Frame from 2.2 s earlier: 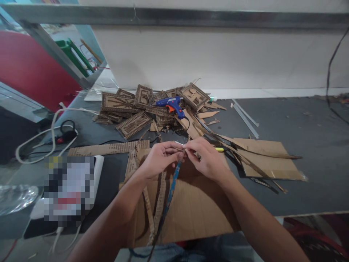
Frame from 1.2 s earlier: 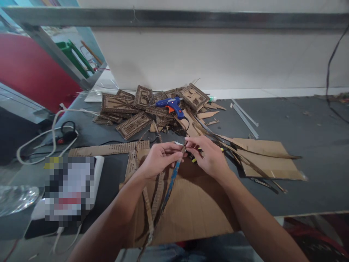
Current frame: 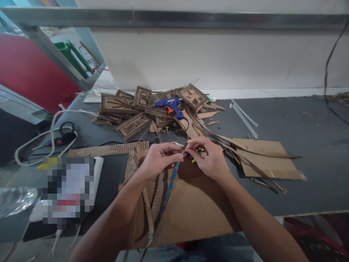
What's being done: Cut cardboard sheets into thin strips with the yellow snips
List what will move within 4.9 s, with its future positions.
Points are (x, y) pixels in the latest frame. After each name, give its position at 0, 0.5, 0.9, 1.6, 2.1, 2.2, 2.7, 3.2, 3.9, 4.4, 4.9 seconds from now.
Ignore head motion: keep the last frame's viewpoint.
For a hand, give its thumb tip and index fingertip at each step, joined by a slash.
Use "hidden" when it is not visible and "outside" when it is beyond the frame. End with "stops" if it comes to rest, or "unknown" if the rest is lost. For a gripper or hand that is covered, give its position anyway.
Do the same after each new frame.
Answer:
thin cardboard strip with blue tape: (170, 187) (171, 187) (171, 187) (168, 188) (169, 188) (169, 188) (168, 187) (168, 188) (170, 187) (174, 188) (178, 189)
right hand: (188, 149)/(188, 145) (189, 150)/(188, 145) (188, 150)/(185, 150) (188, 150)/(182, 147) (188, 151)/(186, 151) (188, 151)/(187, 152) (187, 151)/(183, 150) (189, 151)/(179, 150) (188, 149)/(185, 152) (190, 149)/(186, 153) (188, 150)/(186, 155)

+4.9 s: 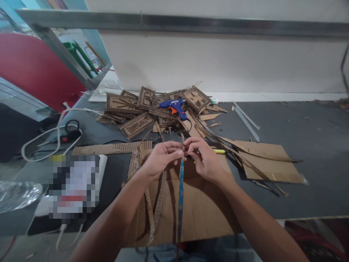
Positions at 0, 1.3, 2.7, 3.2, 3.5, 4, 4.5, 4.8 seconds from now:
thin cardboard strip with blue tape: (181, 188) (187, 189) (172, 186) (171, 186) stops
left hand: (188, 152)/(184, 149) (184, 149)/(183, 153) (176, 146)/(178, 142) (180, 150)/(179, 148) (183, 153)/(182, 151) (186, 154)/(184, 154) (187, 154)/(185, 152) (187, 153)/(185, 150)
right hand: (191, 150)/(190, 155) (185, 155)/(182, 157) unknown

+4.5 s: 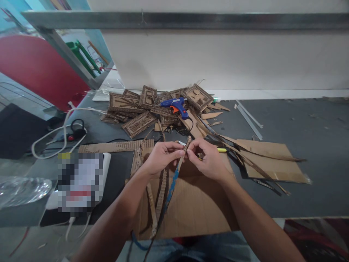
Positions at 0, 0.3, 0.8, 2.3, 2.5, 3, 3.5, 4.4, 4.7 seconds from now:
thin cardboard strip with blue tape: (172, 186) (172, 186) (169, 183) (165, 189) stops
left hand: (188, 153)/(186, 150) (188, 152)/(186, 148) (182, 146)/(181, 144) (185, 153)/(187, 159) (185, 153)/(186, 162) stops
right hand: (188, 151)/(190, 154) (188, 151)/(190, 154) (189, 153)/(191, 155) (191, 155)/(191, 161) (190, 156)/(186, 161) (189, 156)/(187, 158) (188, 157)/(186, 159) (190, 158)/(181, 158) (190, 156)/(184, 156)

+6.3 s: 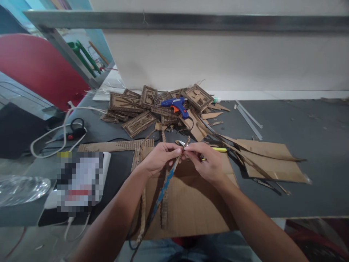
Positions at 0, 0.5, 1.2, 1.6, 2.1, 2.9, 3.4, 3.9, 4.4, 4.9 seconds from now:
thin cardboard strip with blue tape: (165, 187) (165, 187) (167, 187) (166, 187) (166, 188) (167, 189) (169, 186) (167, 187) (169, 187) (174, 186)
left hand: (185, 150)/(184, 157) (185, 151)/(184, 156) (185, 150)/(184, 155) (185, 151)/(184, 155) (186, 152)/(186, 156) (187, 154)/(186, 159) (185, 149)/(185, 155) (186, 151)/(186, 156) (189, 152)/(187, 155) (190, 155)/(191, 153)
right hand: (188, 152)/(185, 152) (188, 150)/(184, 147) (185, 150)/(190, 142) (186, 151)/(189, 143) (189, 150)/(189, 148) (188, 153)/(188, 148) (188, 151)/(188, 147) (190, 151)/(186, 147) (190, 152)/(188, 148) (192, 149)/(190, 144)

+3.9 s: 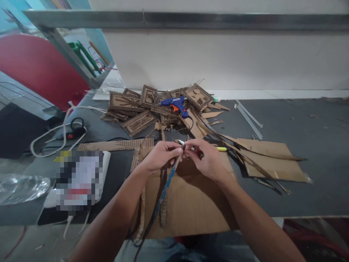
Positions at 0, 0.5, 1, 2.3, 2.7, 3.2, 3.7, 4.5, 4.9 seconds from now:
thin cardboard strip with blue tape: (166, 186) (168, 186) (173, 185) (173, 181) stops
right hand: (189, 150)/(185, 146) (189, 151)/(187, 147) (191, 148)/(189, 143) (189, 152)/(189, 154) (189, 151)/(189, 154) (189, 151)/(189, 153) (189, 146)/(189, 149) (189, 148)/(188, 151) (188, 150)/(187, 154)

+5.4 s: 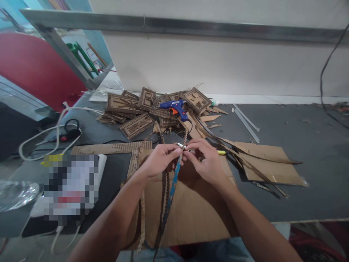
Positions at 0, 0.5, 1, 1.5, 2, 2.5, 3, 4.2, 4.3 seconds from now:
right hand: (187, 151)/(186, 151) (184, 151)/(185, 152) (184, 152)/(187, 154) (187, 152)/(190, 154) (187, 151)/(191, 154) (187, 152)/(192, 155) (187, 151)/(189, 149) (188, 153)/(189, 155) (187, 152)/(188, 153)

